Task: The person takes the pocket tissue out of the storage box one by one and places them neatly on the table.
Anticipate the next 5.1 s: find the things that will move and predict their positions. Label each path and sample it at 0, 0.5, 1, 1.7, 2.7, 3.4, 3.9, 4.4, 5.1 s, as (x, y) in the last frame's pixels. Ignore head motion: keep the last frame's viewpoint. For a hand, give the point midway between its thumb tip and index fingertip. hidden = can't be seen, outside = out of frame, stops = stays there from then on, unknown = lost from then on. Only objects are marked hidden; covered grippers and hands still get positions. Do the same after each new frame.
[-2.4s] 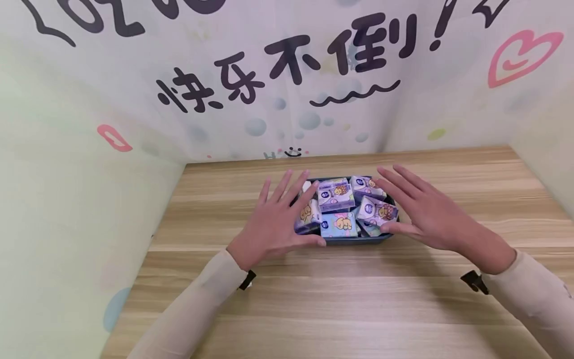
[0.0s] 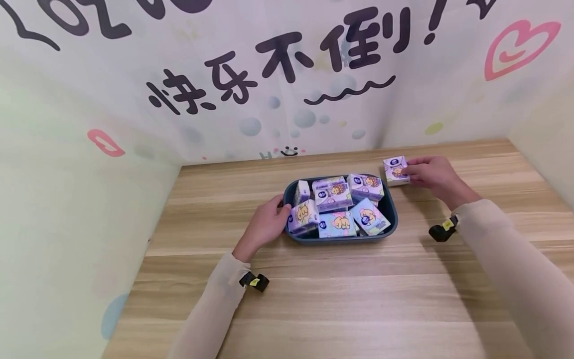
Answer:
purple tissue pack with brown cartoon: (366, 186) (366, 186) (366, 186) (366, 186) (367, 183) (380, 177) (409, 163) (422, 167) (418, 167)
right hand: (403, 167) (400, 169) (401, 167) (371, 173) (363, 188) (382, 171) (411, 158) (427, 165) (423, 167)

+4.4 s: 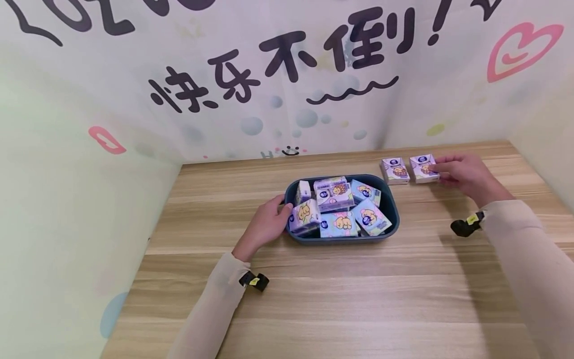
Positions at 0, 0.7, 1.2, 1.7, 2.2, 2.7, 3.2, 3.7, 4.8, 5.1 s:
purple tissue pack with brown cartoon: (334, 194) (334, 194) (334, 194) (334, 194) (334, 194) (334, 194) (334, 195) (342, 198) (405, 166) (424, 162)
right hand: (429, 166) (424, 167) (423, 168) (428, 165) (415, 151) (364, 162) (341, 183) (347, 184) (412, 161) (431, 159)

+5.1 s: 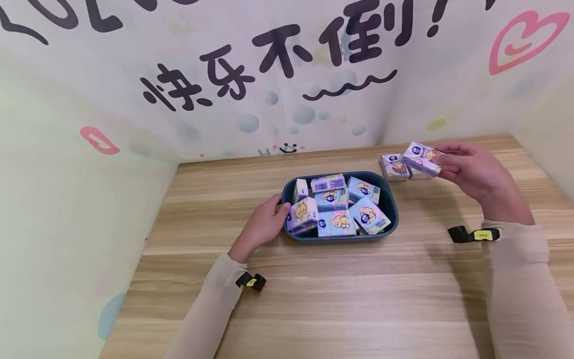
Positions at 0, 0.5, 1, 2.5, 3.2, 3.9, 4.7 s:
purple tissue pack with brown cartoon: (423, 159) (432, 155) (448, 155) (446, 162) stops
right hand: (431, 156) (441, 156) (454, 154) (459, 160) (405, 152) (341, 179) (296, 210)

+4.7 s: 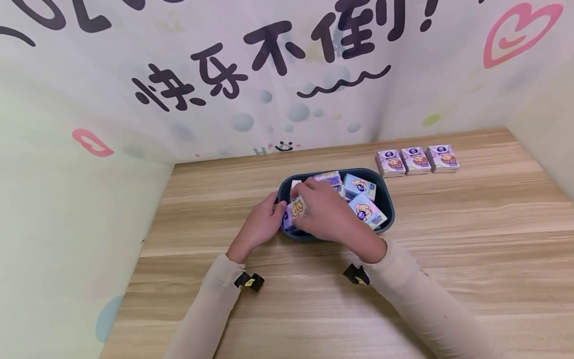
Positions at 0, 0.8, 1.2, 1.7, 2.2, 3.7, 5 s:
purple tissue pack with yellow cartoon: (297, 211) (298, 210) (307, 202) (336, 173) (373, 155) (475, 154) (457, 155)
right hand: (292, 209) (296, 215) (306, 198) (343, 167) (382, 152) (483, 151) (465, 160)

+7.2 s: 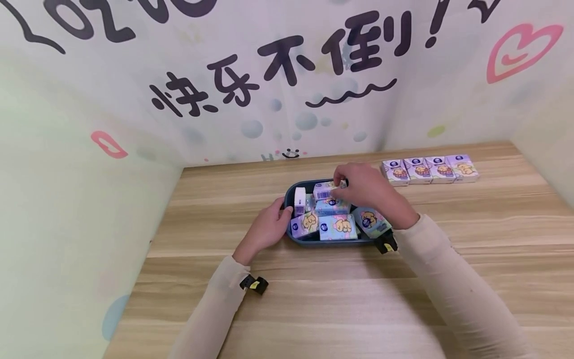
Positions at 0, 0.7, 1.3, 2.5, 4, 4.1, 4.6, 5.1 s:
purple tissue pack with yellow cartoon: (329, 189) (338, 185) (360, 191) (410, 190) (403, 194) stops
right hand: (332, 191) (343, 196) (365, 190) (416, 190) (412, 193) (410, 191) (383, 180) (349, 175)

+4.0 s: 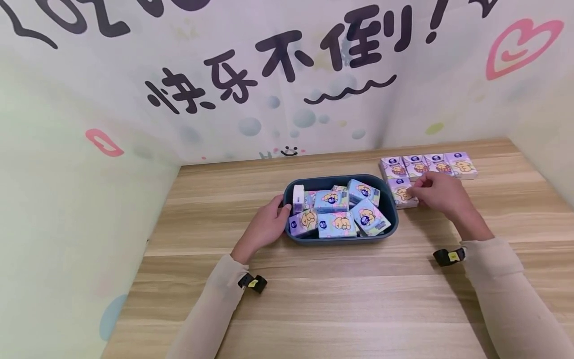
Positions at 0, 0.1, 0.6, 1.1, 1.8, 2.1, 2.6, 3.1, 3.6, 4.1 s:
purple tissue pack with white cartoon: (299, 198) (299, 198) (299, 198) (299, 198) (299, 198) (298, 199) (303, 200) (305, 197) (311, 187) (334, 178)
right hand: (411, 191) (409, 189) (382, 178) (348, 173) (304, 182) (296, 189) (304, 189) (304, 187) (312, 181) (333, 178)

